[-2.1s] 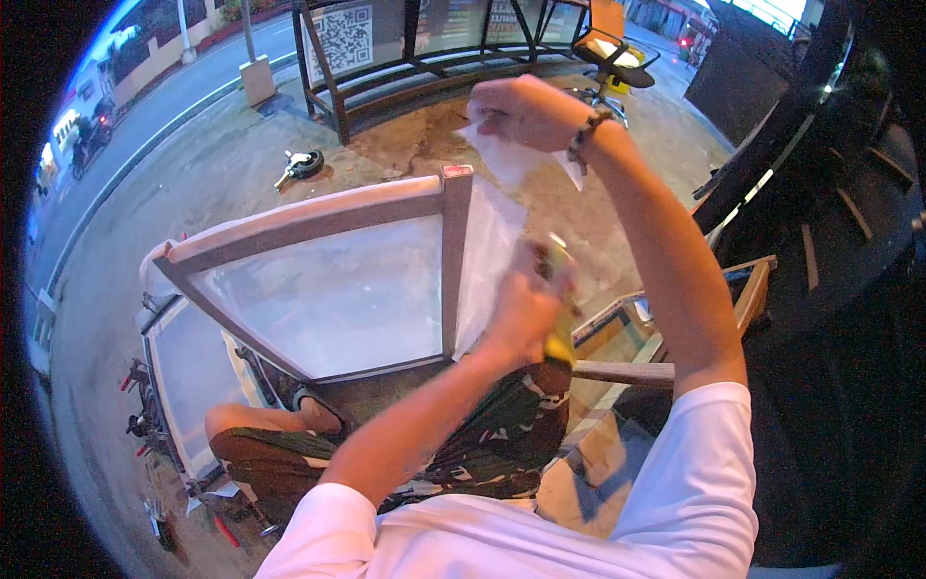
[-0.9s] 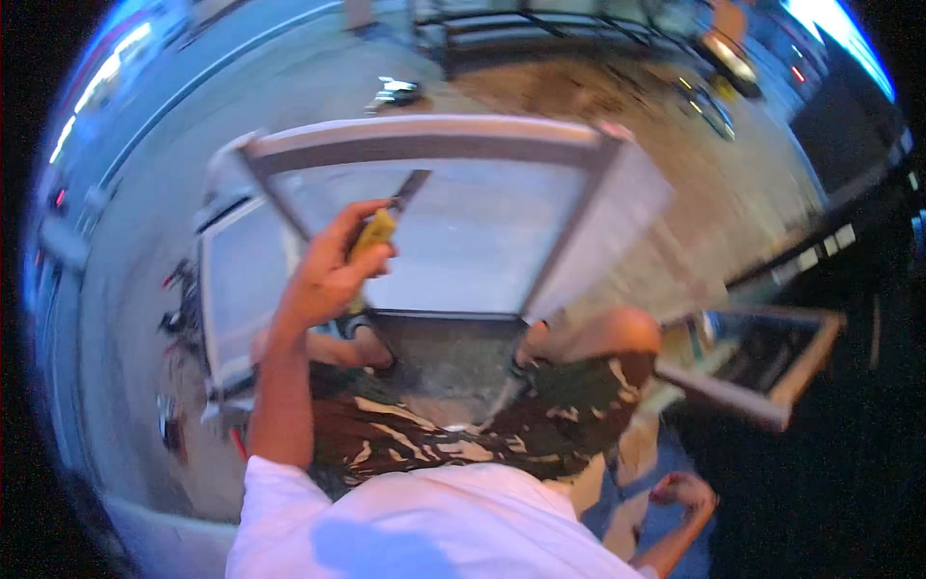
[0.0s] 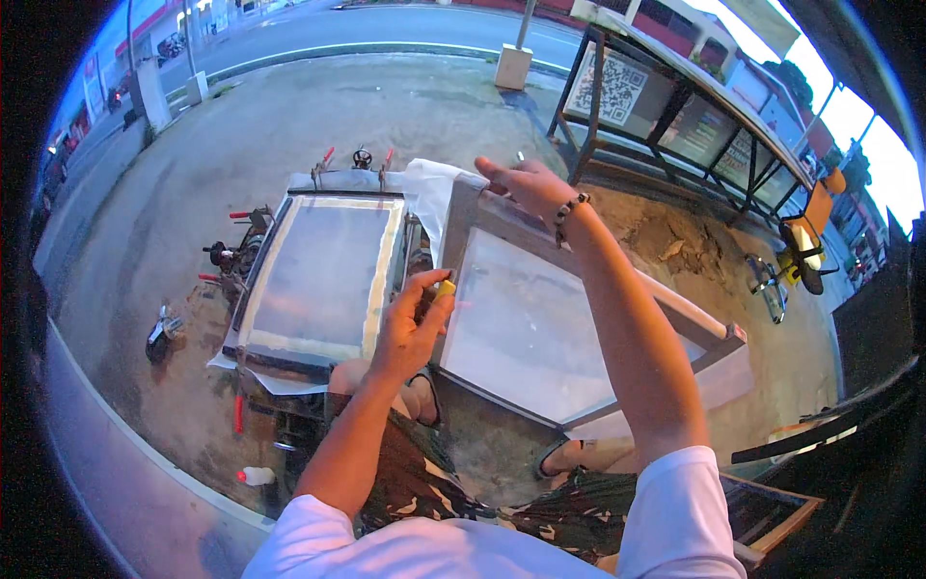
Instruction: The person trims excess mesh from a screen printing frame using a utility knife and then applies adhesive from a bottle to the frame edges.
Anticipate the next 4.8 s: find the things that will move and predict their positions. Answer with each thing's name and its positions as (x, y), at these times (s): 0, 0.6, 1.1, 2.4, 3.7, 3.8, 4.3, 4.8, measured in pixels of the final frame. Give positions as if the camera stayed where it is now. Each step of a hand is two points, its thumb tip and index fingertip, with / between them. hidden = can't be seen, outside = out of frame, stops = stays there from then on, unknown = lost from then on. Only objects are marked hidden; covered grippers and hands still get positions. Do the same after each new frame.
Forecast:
yellow utility knife: (441, 291) (450, 284) (454, 232) (437, 246) (438, 228) stops
white mesh scrap: (431, 191) (431, 191) (441, 176) (433, 171) (446, 155) stops
left hand: (451, 304)/(446, 275) (458, 296)/(453, 273) (470, 247)/(468, 217) (463, 257)/(460, 228) (470, 227)/(469, 200) (472, 227)/(470, 200) (473, 224)/(471, 200) (470, 217)/(469, 194)
right hand: (481, 161)/(499, 193) (492, 154)/(493, 173) (490, 171)/(506, 197) (491, 176)/(491, 162) stops

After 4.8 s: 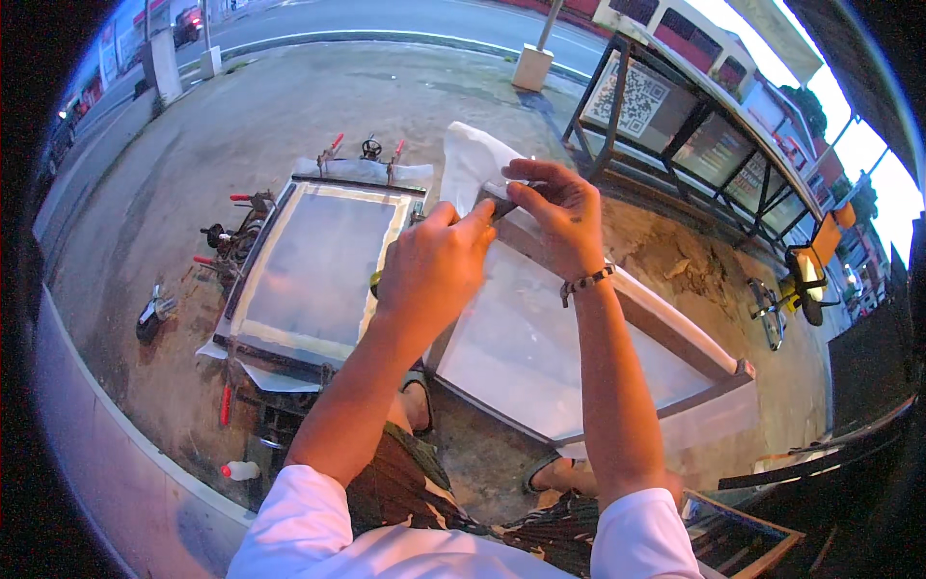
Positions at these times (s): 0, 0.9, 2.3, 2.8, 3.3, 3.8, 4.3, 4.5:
yellow utility knife: (451, 237) (427, 221) (253, 223) (415, 198) (415, 199) (414, 198) (419, 210) (410, 214)
wooden screen frame with white mesh: (543, 330) (543, 340) (546, 339) (584, 349) (569, 343) (557, 330) (566, 355) (577, 367)
white mesh scrap: (473, 162) (477, 134) (467, 127) (499, 147) outside hidden hidden hidden
left hand: (488, 235)/(487, 209) (464, 216)/(463, 194) (282, 214)/(272, 214) (442, 180)/(438, 165) (433, 180)/(446, 170) (427, 176)/(443, 169) (443, 193)/(449, 177) (439, 204)/(442, 185)
right hand: (515, 188)/(515, 169) (496, 167)/(490, 142) (508, 159)/(500, 127) (521, 181)/(521, 152) outside outside (695, 454)/(741, 432) (669, 435)/(688, 398)

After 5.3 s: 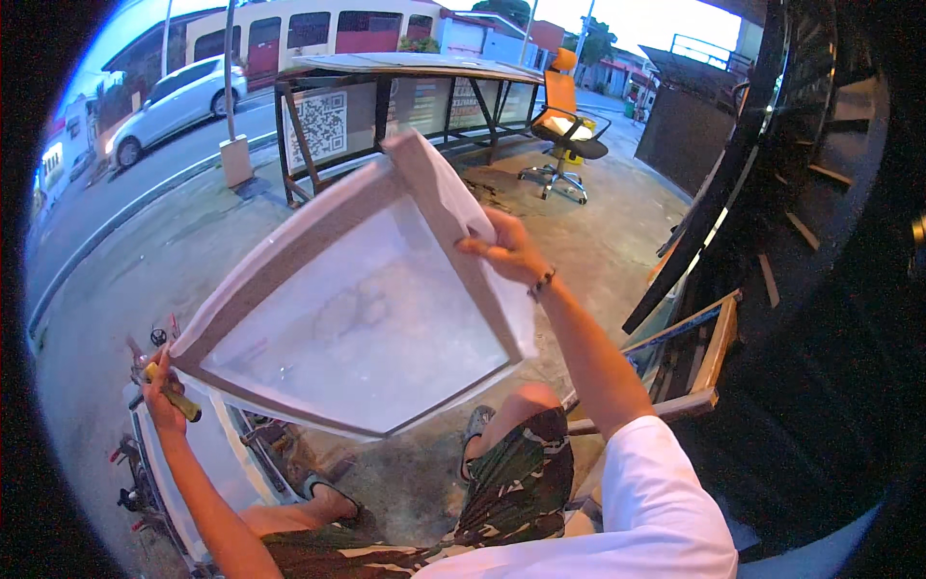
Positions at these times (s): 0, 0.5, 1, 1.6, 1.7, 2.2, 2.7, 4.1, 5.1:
yellow utility knife: (164, 385) (220, 361) (258, 346) (245, 344) (244, 346) (246, 345) (240, 346) (242, 349) (206, 376)
wooden screen frame with white mesh: (354, 304) (431, 332) (414, 357) (412, 356) (412, 356) (421, 353) (423, 351) (400, 361) (451, 311)
left hand: (159, 358)/(160, 350) (244, 353)/(233, 331) (284, 345)/(273, 324) (274, 349)/(261, 321) (277, 349)/(261, 323) (274, 348)/(262, 321) (263, 346)/(250, 324) (267, 352)/(257, 332) (225, 358)/(218, 347)
right hand: (459, 250)/(460, 231) (401, 290)/(401, 264) (403, 321)/(399, 301) (559, 283)/(557, 274) (557, 283)/(557, 273) (574, 281)/(580, 277) (570, 285)/(583, 271) (564, 319)/(573, 308) (520, 148)/(517, 132)

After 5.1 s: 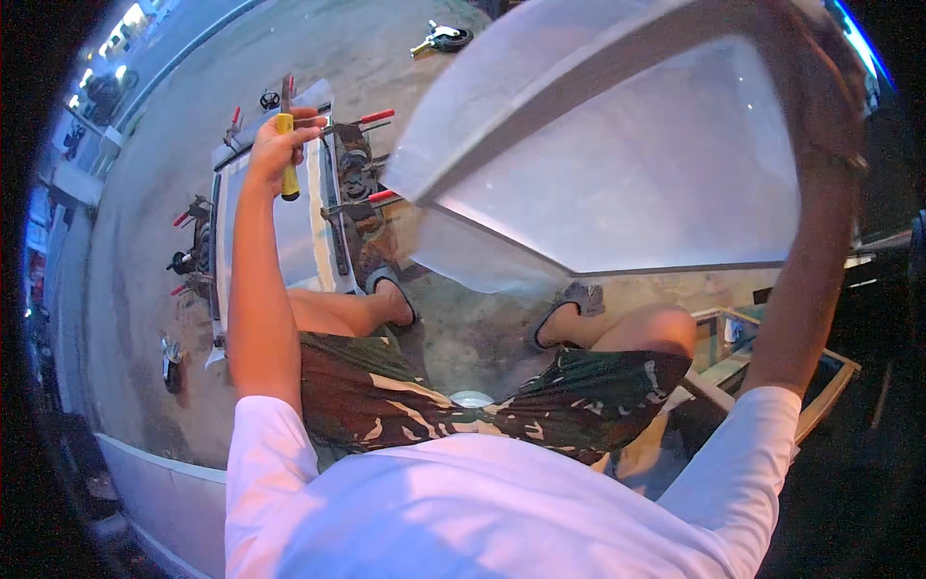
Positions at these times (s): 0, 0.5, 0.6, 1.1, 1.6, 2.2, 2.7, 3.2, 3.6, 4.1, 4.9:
yellow utility knife: (287, 145) (348, 121) (326, 121) (285, 117) (263, 122) (365, 153) (384, 113) (390, 107) (390, 108) (391, 96) (377, 163)
wooden screen frame with white mesh: (637, 166) (522, 185) (504, 187) (499, 186) (506, 170) (507, 156) (508, 150) (507, 151) (507, 152) (507, 152) (517, 158)
left hand: (317, 126)/(314, 113) (398, 134)/(375, 89) (377, 131)/(361, 98) (319, 107)/(322, 96) (254, 74)/(262, 80) (375, 118)/(376, 109) (403, 72)/(392, 64) (401, 67)/(394, 57) (401, 66)/(395, 56) (413, 61)/(399, 48) (393, 92)/(405, 91)
right hand: (804, 47)/(802, 28) (422, 102)/(449, 54) (395, 125)/(413, 63) (430, 129)/(420, 72) (412, 108)/(409, 52) (421, 47)/(437, 28) (426, 30)/(440, 18) (421, 28)/(435, 19) (421, 28)/(435, 19) (417, 34)/(430, 19) (424, 36)/(434, 14)

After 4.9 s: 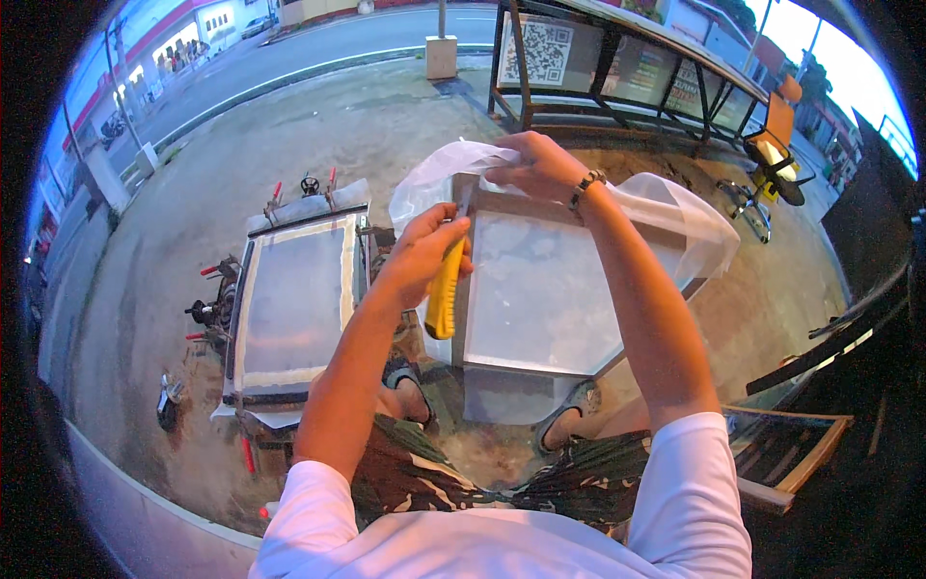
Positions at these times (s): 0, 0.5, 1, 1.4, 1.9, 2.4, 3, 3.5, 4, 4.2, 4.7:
yellow utility knife: (446, 275) (446, 267) (447, 273) (451, 264) (447, 249) (354, 34) (436, 234) (424, 45) (432, 193) (428, 196) (411, 192)
wooden screen frame with white mesh: (550, 282) (547, 287) (546, 289) (548, 291) (571, 296) (571, 291) (568, 296) (567, 304) (577, 311) (556, 304) (544, 312)
left hand: (467, 221)/(471, 220) (462, 211)/(468, 224) (464, 215)/(472, 227) (466, 207)/(473, 220) (476, 198)/(487, 218) outside (458, 190)/(486, 206) (457, 14)/(496, 46) (477, 231)/(463, 177) (459, 227)/(444, 201) (447, 216)/(429, 197)
right hand: (490, 176)/(496, 156) (488, 182)/(494, 157) (488, 184)/(493, 165) (490, 189)/(493, 163) (517, 167)/(512, 131) (529, 146)/(551, 115) (533, 138)/(534, 116) (521, 147)/(540, 115) (549, 175)/(557, 120) (658, 313)/(650, 210) (764, 244)/(759, 213)

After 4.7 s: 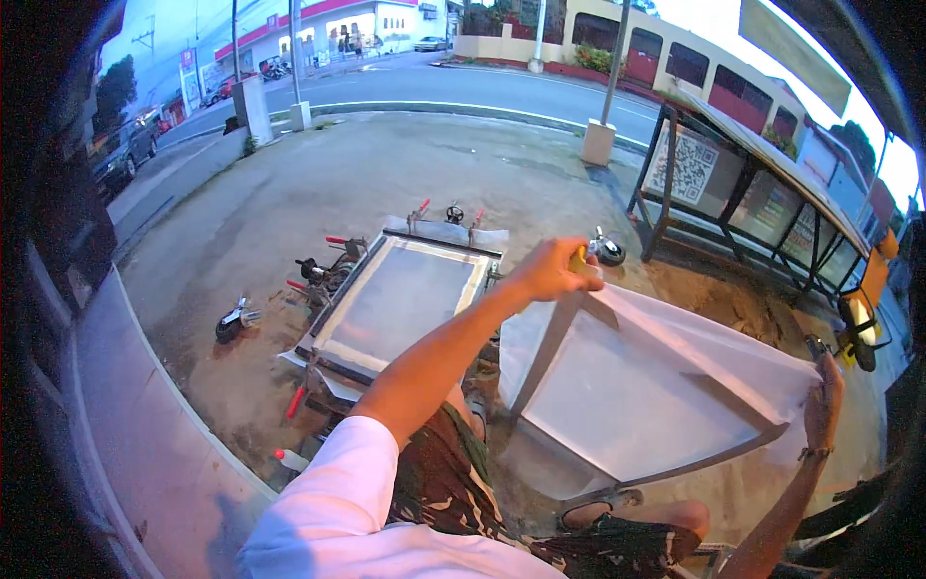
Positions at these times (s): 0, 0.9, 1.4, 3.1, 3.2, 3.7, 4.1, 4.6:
yellow utility knife: (580, 259) (624, 403) (700, 425) (717, 423) (712, 425) (701, 442) (707, 441) (713, 436)
wooden screen frame with white mesh: (637, 391) (636, 400) (638, 391) (646, 387) (645, 389) (653, 390) (656, 394) (659, 397)
left hand: (601, 288)/(590, 268) (646, 376)/(647, 375) (731, 400)/(728, 397) (737, 393)/(734, 383) (733, 393)/(730, 385) (730, 395)/(733, 403) (736, 394)/(742, 409) (741, 388)/(746, 400)
right hand: (820, 388)/(824, 360) (764, 383)/(769, 358) (760, 350)/(764, 340) (756, 343)/(762, 328) (758, 345)/(762, 333) (760, 356)/(764, 345) (760, 362)/(765, 347) (766, 369)/(773, 351)

